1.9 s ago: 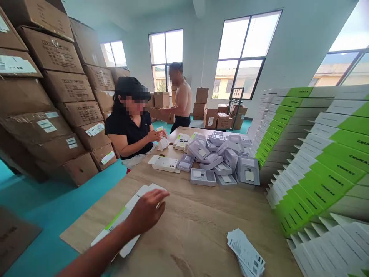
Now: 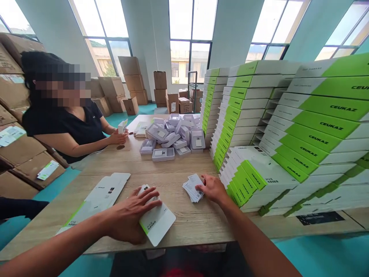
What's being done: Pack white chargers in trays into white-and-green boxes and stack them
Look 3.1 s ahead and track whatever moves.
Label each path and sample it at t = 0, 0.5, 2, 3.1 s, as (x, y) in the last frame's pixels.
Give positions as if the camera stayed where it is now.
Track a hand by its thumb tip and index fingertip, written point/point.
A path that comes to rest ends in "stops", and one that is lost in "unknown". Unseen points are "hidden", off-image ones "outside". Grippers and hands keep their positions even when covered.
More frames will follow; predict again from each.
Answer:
white-and-green box: (155, 215) (147, 197) (120, 184) (141, 207)
plastic tray with white charger: (163, 154) (163, 154) (160, 155) (149, 200)
small white printed card: (195, 185) (170, 202) hidden hidden
left hand: (138, 236)/(163, 204) (144, 216)/(152, 180) (129, 198)/(122, 175) (145, 243)/(157, 195)
right hand: (197, 187)/(200, 177) (182, 197)/(175, 199) (164, 164)/(164, 161) (149, 220)/(162, 167)

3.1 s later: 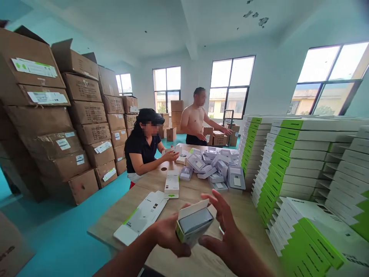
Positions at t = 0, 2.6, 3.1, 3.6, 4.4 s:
white-and-green box: (193, 224) hidden hidden (210, 267) (319, 217)

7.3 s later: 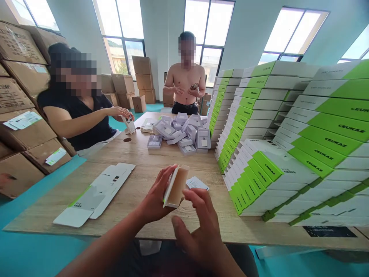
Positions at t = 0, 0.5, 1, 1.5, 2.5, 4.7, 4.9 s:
white-and-green box: (175, 187) (153, 181) (154, 181) (157, 177) (148, 167) (140, 167) (139, 167)
plastic tray with white charger: (155, 142) (155, 142) (155, 142) (155, 142) (155, 142) (167, 161) (163, 168)
small white printed card: hidden (197, 186) (197, 185) (201, 178) hidden hidden hidden
left hand: (180, 198)/(177, 167) (159, 191)/(156, 164) (160, 191)/(158, 164) (163, 189)/(163, 161) (156, 183)/(156, 156) (155, 180)/(145, 154) (154, 179)/(144, 153)
right hand: (181, 212)/(183, 190) (199, 191)/(199, 184) (203, 189)/(202, 177) (203, 176)/(203, 180) (164, 166)/(159, 165) (185, 150)/(174, 155) (184, 160)/(173, 162)

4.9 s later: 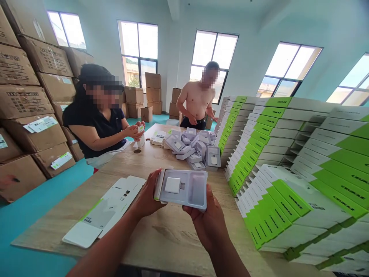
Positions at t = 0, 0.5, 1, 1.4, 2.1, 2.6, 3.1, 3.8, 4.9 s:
white-and-green box: (160, 185) (166, 188) (185, 217) outside (188, 259) (182, 247) (194, 249) (195, 249) (202, 253)
plastic tray with white charger: (183, 189) (188, 190) (191, 206) (204, 276) (197, 260) (192, 249) (204, 251) hidden hidden
left hand: (168, 197)/(161, 169) (166, 199)/(166, 172) (181, 228)/(175, 206) outside/(159, 238) unknown
right hand: (208, 183)/(194, 183) (205, 186)/(193, 187) (197, 229)/(210, 198) outside/(236, 249) outside/(250, 249) outside/(223, 259) (220, 270)/(215, 255) (212, 262)/(212, 258) (215, 271)/(211, 259)

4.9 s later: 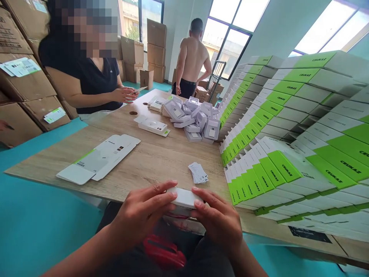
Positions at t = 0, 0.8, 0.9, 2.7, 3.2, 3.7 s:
white-and-green box: (184, 202) (210, 191) (254, 159) (277, 162) stops
left hand: (169, 202)/(178, 196) (215, 200)/(240, 192) (242, 191)/(267, 173) (316, 188)/(299, 143) (160, 131)/(178, 136) (163, 133)/(178, 137)
right hand: (194, 211)/(192, 202) (252, 223)/(252, 200) (304, 196)/(318, 175) unknown

